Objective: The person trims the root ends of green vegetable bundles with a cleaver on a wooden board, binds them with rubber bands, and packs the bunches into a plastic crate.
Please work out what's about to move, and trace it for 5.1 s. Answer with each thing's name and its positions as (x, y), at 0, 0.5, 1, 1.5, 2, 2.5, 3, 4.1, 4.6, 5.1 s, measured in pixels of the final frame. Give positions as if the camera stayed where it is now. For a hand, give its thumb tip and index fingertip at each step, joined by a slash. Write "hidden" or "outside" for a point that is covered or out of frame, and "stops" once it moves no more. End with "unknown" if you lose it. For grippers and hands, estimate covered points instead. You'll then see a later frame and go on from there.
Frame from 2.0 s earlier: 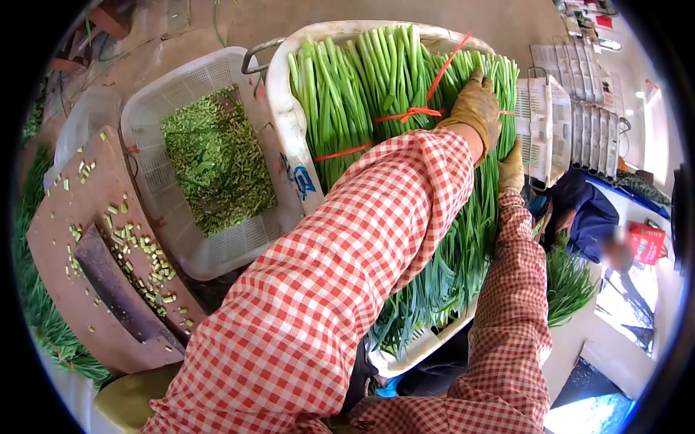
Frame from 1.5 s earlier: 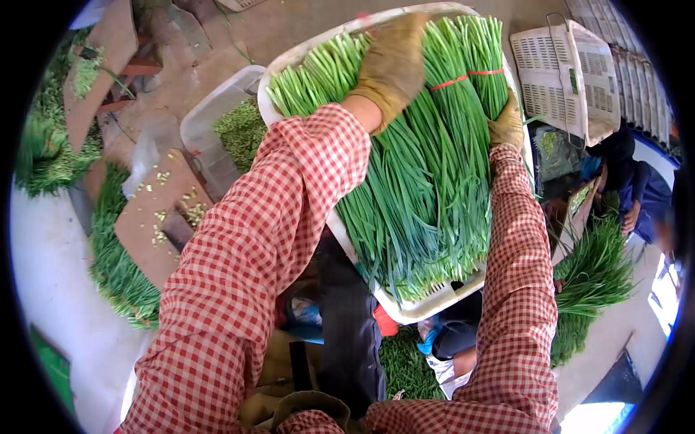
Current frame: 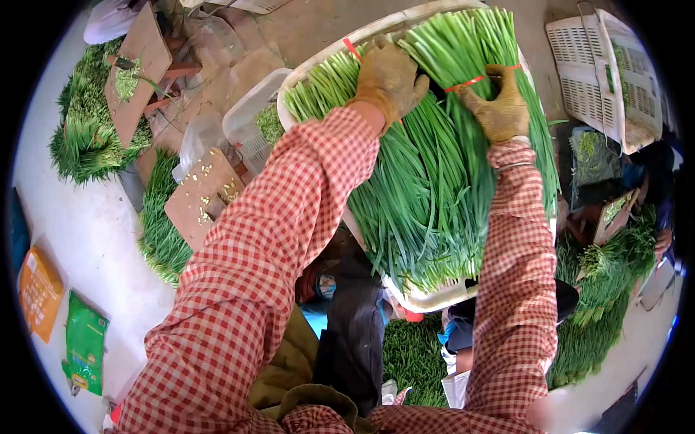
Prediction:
left hand: (420, 79)/(403, 66) (415, 83)/(393, 60) (419, 83)/(397, 60) (464, 52)/(461, 37) (500, 53)/(501, 29) (496, 59)/(499, 30) (385, 75)/(383, 44) (478, 181)/(494, 158) (419, 166)/(440, 141) (547, 209)/(572, 195)
right hand: (458, 87)/(489, 68) (426, 81)/(459, 55) (491, 46)/(516, 46) (487, 45)/(511, 48) (483, 63)/(506, 46) (478, 61)/(499, 44) (431, 85)/(441, 57) (516, 168)/(537, 157) (419, 187)/(444, 169) (539, 222)/(544, 216)

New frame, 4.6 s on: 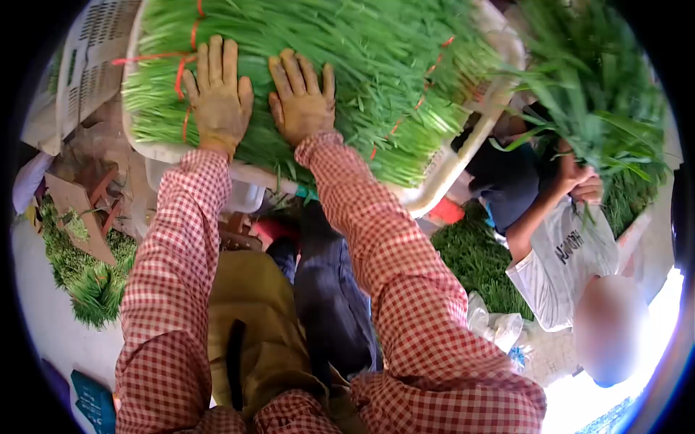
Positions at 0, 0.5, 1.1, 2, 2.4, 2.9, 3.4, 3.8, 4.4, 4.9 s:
left hand: (244, 80)/(231, 45) outside outside (125, 127)/(104, 122) (134, 120)/(117, 117) (152, 86)/(138, 79) (156, 93)/(140, 87) (156, 92)/(141, 86) (155, 51)/(129, 47) (168, 44)/(142, 35)
right hand: (270, 94)/(275, 59) (466, 21)/(466, 13) (448, 32)/(449, 24) (157, 100)/(158, 87) (151, 101)/(133, 80) (168, 80)/(166, 75) (148, 69)/(158, 61) (158, 55)/(161, 60) (199, 64)/(210, 86) (203, 61)/(208, 81)

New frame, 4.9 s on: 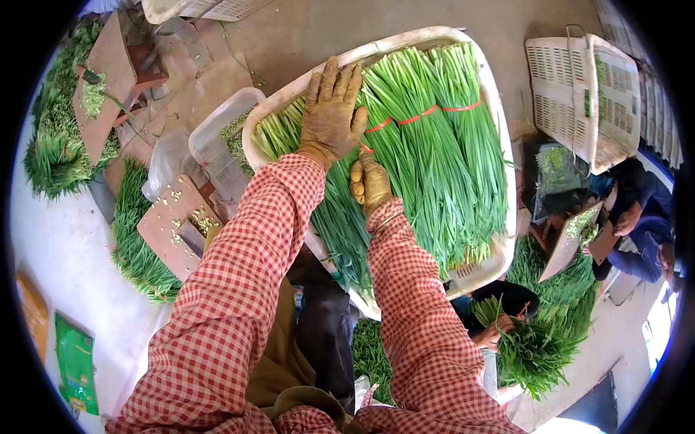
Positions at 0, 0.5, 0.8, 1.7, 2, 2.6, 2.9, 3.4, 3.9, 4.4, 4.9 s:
metal cleaver: (191, 235) (191, 235) (191, 235) (198, 248) (215, 292) (238, 248) (188, 284) (162, 242) (189, 176) (193, 179) (201, 242)
left hand: (363, 107)/(355, 66) (386, 111)/(384, 72) (355, 157)/(345, 115) (212, 315)/(215, 308) (228, 317)/(232, 310) (250, 315)/(254, 309) (249, 316)/(256, 313) (232, 309)/(240, 303) (207, 308)/(204, 296) (186, 339)/(176, 333) (172, 300)/(171, 314)
right hand: (363, 146)/(356, 170) (405, 79)/(403, 98) (422, 75)/(423, 93) (234, 266)/(239, 250) (233, 295)/(233, 286) (268, 269)/(277, 264) (209, 292)/(205, 283) (184, 260)/(178, 253) (213, 198)/(201, 186) (218, 205)/(216, 196) (225, 263)/(208, 253)

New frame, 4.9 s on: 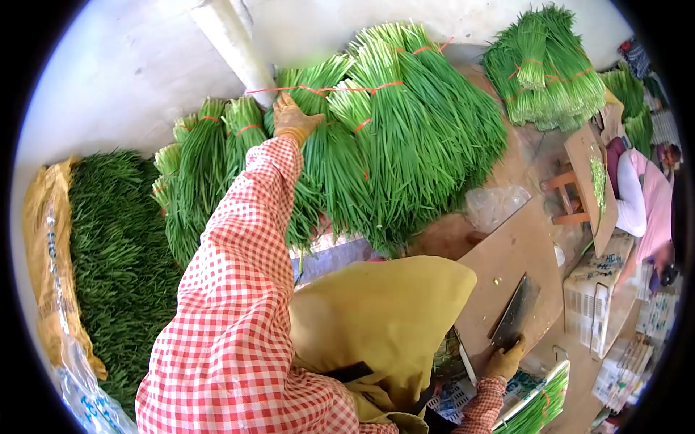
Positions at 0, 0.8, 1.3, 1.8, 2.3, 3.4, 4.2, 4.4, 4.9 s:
metal cleaver: (514, 311) (513, 320) outside outside (524, 405) (535, 391) (531, 364) (528, 356) (537, 351)
tied bundle of green chives: (320, 136) (298, 145) (547, 305) (495, 239) (520, 266) (507, 251) (497, 221) (493, 217) (490, 217)
left hand: (327, 116)/(284, 90) (284, 121)/(263, 95) (506, 352)/(568, 363) (447, 239)/(462, 206) (493, 353)/(549, 330) (496, 352)/(544, 321) (506, 327)/(517, 308) stops
right hand: (505, 352)/(521, 335) (503, 341)/(513, 333) outside outside (493, 418)/(495, 405) (499, 407)/(502, 399) (492, 385)/(498, 380) (489, 377)/(491, 376) (507, 369)/(504, 372)

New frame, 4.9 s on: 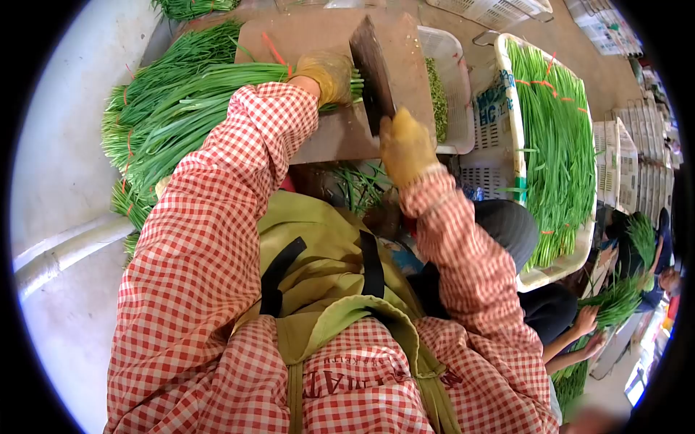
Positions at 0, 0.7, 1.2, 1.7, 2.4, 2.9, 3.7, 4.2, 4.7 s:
metal cleaver: (372, 74) (362, 62) (361, 56) stops
tied bundle of green chives: (233, 85) (235, 81) (229, 122) (239, 124) (239, 162) (250, 146) (243, 157) (249, 147) (232, 164)
left hand: (343, 99)/(336, 75) (347, 102)/(338, 74) (351, 142)/(340, 79) (271, 147)/(299, 147) (303, 173)/(319, 164) (305, 169)/(325, 145) (265, 177)/(290, 164) (276, 167)/(293, 148) (261, 172)/(278, 155)
right hand: (383, 125)/(392, 128) (368, 101)/(379, 110) (392, 62)/(405, 54) (289, 146)/(304, 98) (202, 144)/(203, 127) (219, 125)/(224, 117) (232, 206)/(238, 192) (230, 109)/(233, 105) (213, 155)/(219, 151)

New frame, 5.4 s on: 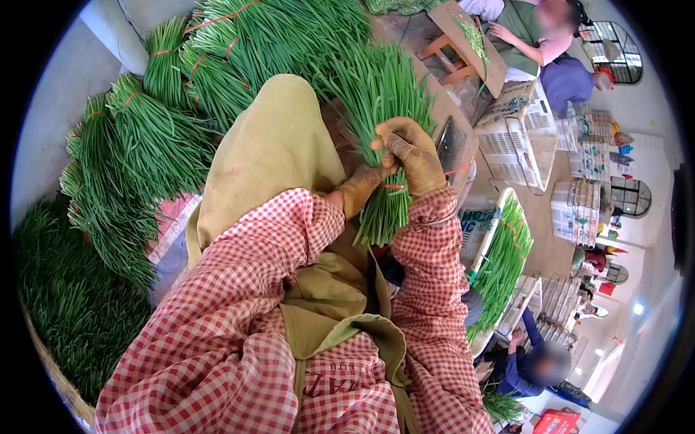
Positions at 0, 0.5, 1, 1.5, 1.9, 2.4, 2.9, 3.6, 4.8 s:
tied bundle of green chives: (383, 130) (376, 124) (390, 140) (472, 179) (467, 216) (430, 175) (455, 207) (483, 202) (448, 206)
left hand: (401, 167)/(400, 165) (385, 164)/(391, 165) (399, 169)/(401, 163) (469, 197)/(459, 161) (472, 195)/(470, 181) (423, 217)/(415, 206) (427, 244)/(427, 231) (478, 209)/(476, 192) (445, 210)/(435, 187)
right hand: (388, 132)/(380, 131) (375, 120)/(381, 122) (421, 159)/(420, 162) (473, 199)/(485, 182) (487, 235)/(488, 219) (484, 226)/(483, 202) (470, 235)/(448, 211) (472, 241)/(472, 216) (452, 241)/(438, 242)

